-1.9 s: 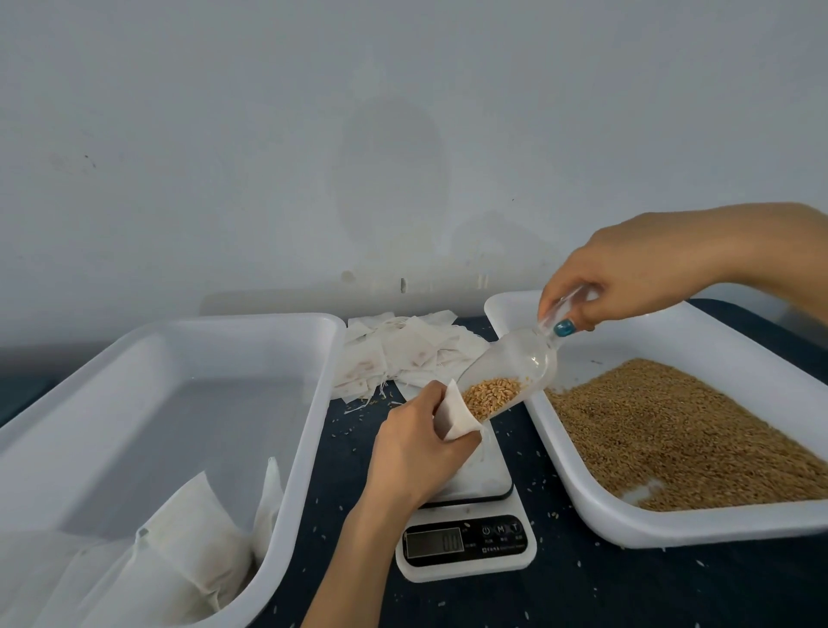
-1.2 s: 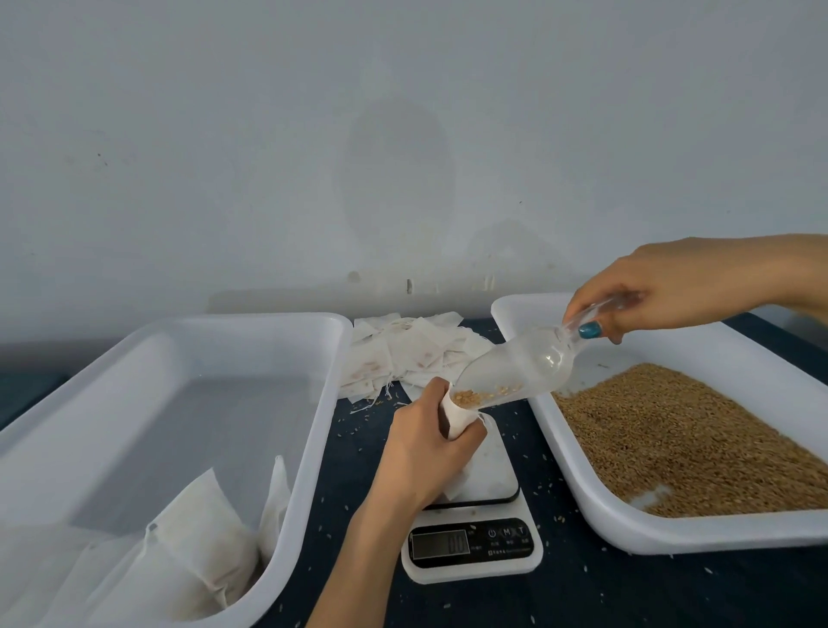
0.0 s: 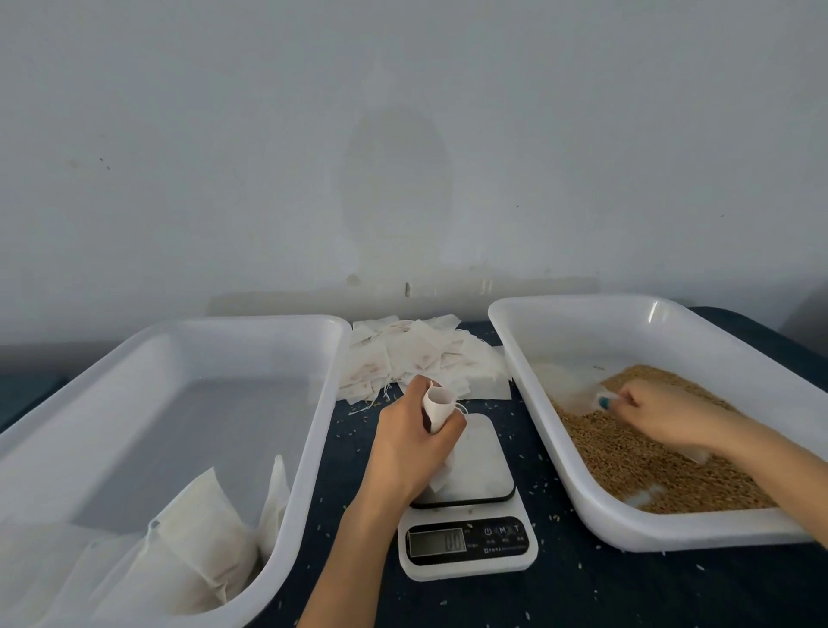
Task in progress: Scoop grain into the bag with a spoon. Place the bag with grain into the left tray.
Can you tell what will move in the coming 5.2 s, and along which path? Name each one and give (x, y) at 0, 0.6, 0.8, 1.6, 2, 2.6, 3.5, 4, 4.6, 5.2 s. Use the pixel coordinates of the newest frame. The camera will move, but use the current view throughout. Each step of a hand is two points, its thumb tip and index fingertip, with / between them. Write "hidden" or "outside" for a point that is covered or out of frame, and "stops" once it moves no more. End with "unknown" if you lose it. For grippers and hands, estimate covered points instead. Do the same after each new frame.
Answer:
clear plastic scoop: (589, 396) (578, 423) stops
white drawstring filter bag: (441, 425) (438, 423) (433, 416) (421, 373) (435, 388) (446, 404) (449, 426) (450, 426) (450, 427) (445, 435)
left hand: (458, 411)/(447, 407) (458, 407)/(442, 404) (455, 405)/(435, 404) (441, 371)/(409, 353) (416, 365)/(410, 364) (427, 378)/(425, 377) (409, 385)/(411, 375) (411, 382)/(415, 375) (429, 403)/(435, 381) (432, 398)/(432, 391)
right hand: (599, 404)/(620, 429) (539, 359)/(543, 360) (434, 406)/(448, 384) (435, 347)/(433, 350) (443, 356)/(435, 355) (457, 389)/(470, 409) (485, 400)/(470, 415) (484, 401)/(463, 399) (470, 411)/(464, 411) (449, 418)/(459, 414)

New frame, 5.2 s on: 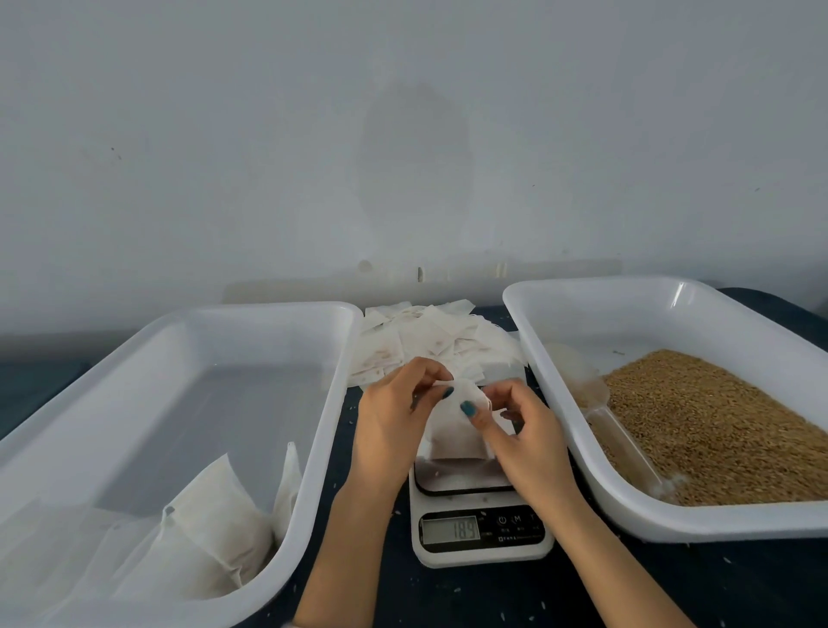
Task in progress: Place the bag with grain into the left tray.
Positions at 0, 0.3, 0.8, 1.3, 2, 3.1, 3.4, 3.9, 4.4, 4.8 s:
clear plastic scoop: (598, 410) (598, 410) (598, 410) (598, 410) hidden (661, 413) (623, 402) (638, 354) (545, 354) (559, 358)
left hand: (445, 385)/(445, 378) (438, 382)/(445, 377) (446, 388)/(450, 412) (434, 374)/(426, 405) (437, 400)/(433, 421) (435, 397)/(441, 413) (440, 392)/(445, 410) (439, 388)/(446, 402) (446, 377)/(443, 406) (454, 377)/(446, 406)
right hand: (462, 405)/(473, 401) (464, 391)/(463, 375) (443, 399)/(462, 396) (436, 422)/(464, 409) (489, 369)/(490, 367) (691, 398)/(712, 415) (653, 429)/(645, 421) (656, 346)/(663, 376) (572, 336)/(557, 350) (592, 338)/(575, 354)

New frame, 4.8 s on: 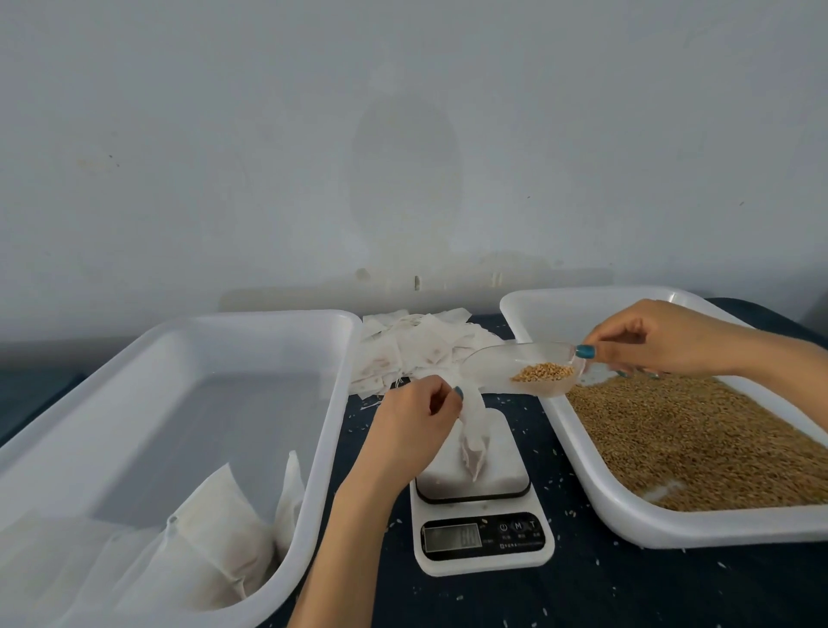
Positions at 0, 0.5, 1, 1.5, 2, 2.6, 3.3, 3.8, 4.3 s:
clear plastic scoop: (559, 368) (579, 369) (571, 368) (580, 364) (586, 372) (622, 411) (654, 446) stops
white drawstring filter bag: (471, 430) (477, 431) (480, 438) (480, 436) (478, 434) (461, 427) (458, 425) (412, 401) (227, 547)
left hand: (455, 386)/(447, 415) (466, 383)/(462, 409) (477, 382)/(474, 410) (474, 381)/(469, 408) (469, 381)/(467, 408) (443, 379)/(444, 404) (434, 398)/(442, 382) (403, 400)/(392, 403) (227, 546)/(185, 580)
right hand: (590, 348)/(573, 363) (603, 340)/(587, 354) (579, 339)/(580, 353) (601, 330)/(589, 345) (613, 349)/(606, 364) unknown

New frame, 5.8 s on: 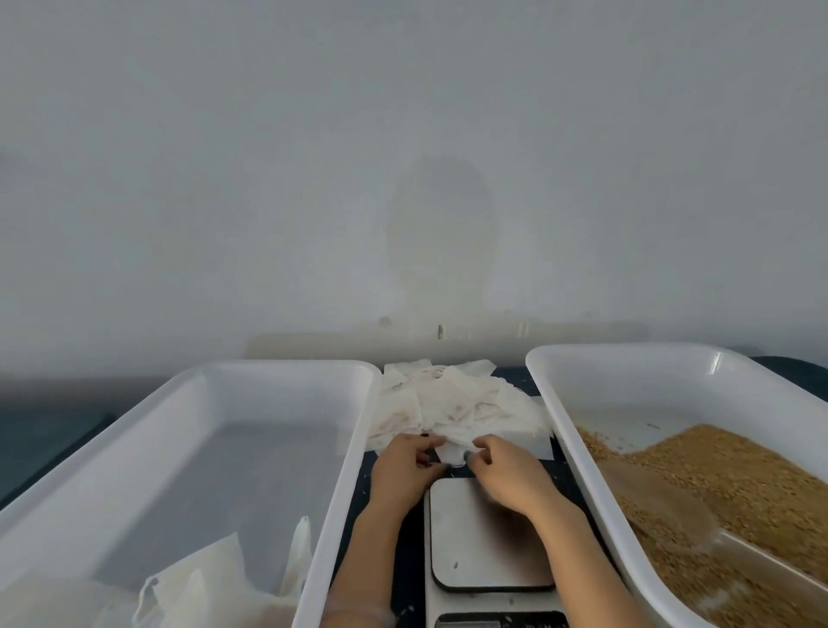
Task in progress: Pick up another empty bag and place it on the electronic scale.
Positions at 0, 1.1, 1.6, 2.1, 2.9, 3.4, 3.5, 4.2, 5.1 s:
white drawstring filter bag: (455, 447) (456, 429) (456, 421) (452, 424) (472, 401) (471, 404) (471, 406) (474, 428) (464, 433)
left hand: (448, 465)/(448, 438) (439, 407)/(442, 404) (440, 414)/(438, 422) (452, 422)/(443, 416) (441, 438)/(402, 455) (419, 445)/(414, 413) (420, 440)/(415, 412) (479, 450)/(479, 408) (486, 456)/(463, 393)
right hand: (466, 448)/(472, 431) (457, 423)/(462, 410) (456, 423)/(469, 396) (445, 425)/(450, 414) (496, 414)/(497, 436) (490, 409)/(492, 429) (489, 411)/(494, 437) (467, 416)/(490, 447) (471, 413)/(464, 410)

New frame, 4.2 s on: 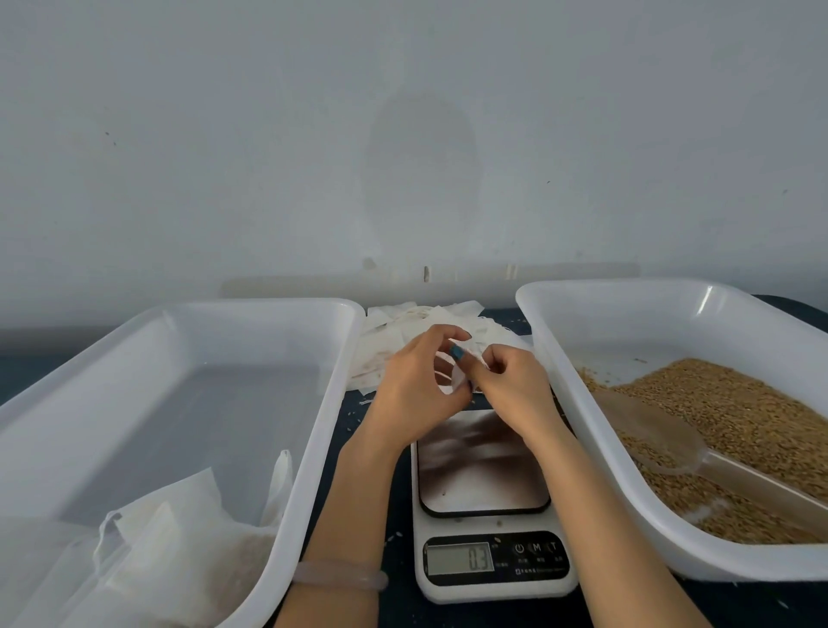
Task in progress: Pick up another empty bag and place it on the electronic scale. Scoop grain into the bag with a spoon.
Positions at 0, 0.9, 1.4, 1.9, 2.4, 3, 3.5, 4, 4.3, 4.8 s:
clear plastic scoop: (699, 457) (699, 457) (699, 457) (699, 457) (699, 457) (681, 437) (763, 484) (628, 383) (599, 362) (630, 337)
white drawstring filter bag: (463, 359) (452, 365) (439, 365) (435, 360) (431, 362) (446, 379) (443, 378) (449, 380) (454, 380) (470, 387)
left hand: (468, 381)/(468, 338) (475, 387)/(451, 324) (446, 367)/(423, 353) (453, 357)/(431, 341) (452, 370)/(451, 353) (467, 382)/(462, 358) (462, 380)/(459, 357) (466, 384)/(463, 361) (468, 389)/(465, 370) (490, 400)/(486, 385)
right hand: (455, 348)/(479, 377) (460, 344)/(453, 340) (445, 343)/(444, 354) (452, 347)/(450, 350) (421, 389)/(416, 331) (668, 446)/(698, 456) (770, 479)/(771, 471) (616, 389)/(657, 410) (595, 362)/(621, 395) (650, 346)/(640, 354)

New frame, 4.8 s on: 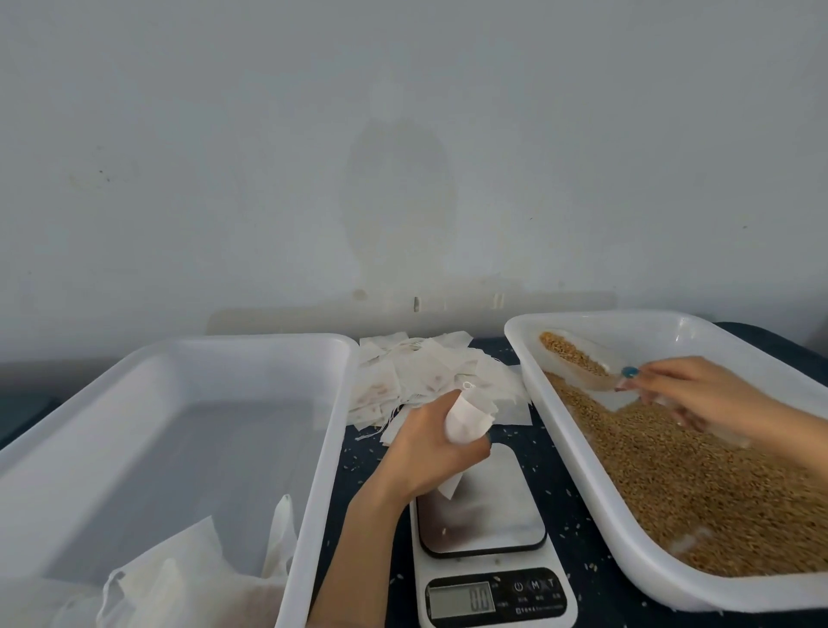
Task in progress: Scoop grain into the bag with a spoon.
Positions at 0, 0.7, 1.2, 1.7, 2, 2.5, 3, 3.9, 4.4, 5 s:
clear plastic scoop: (613, 374) (588, 380) (580, 371) (567, 359) (597, 362) (667, 463) (677, 474) stops
white drawstring filter bag: (466, 426) (470, 433) (490, 438) (488, 436) (477, 428) (468, 434) (458, 422) (467, 469) (469, 470) (482, 452)
left hand: (485, 439)/(482, 424) (494, 443)/(494, 418) (514, 451)/(510, 425) (510, 449)/(507, 429) (497, 438)/(496, 426) (480, 422)/(470, 434) (478, 373)/(467, 376) (432, 383)/(449, 409) (414, 379)/(431, 402) (479, 413)/(478, 409)
right hand: (632, 381)/(623, 389) (614, 365)/(598, 377) (593, 350)/(593, 357) (582, 338)/(602, 342) (632, 352)/(629, 371) (671, 459)/(704, 481) (443, 449)/(467, 420) (513, 437)/(503, 409) (527, 438)/(516, 411) (499, 448)/(508, 407)

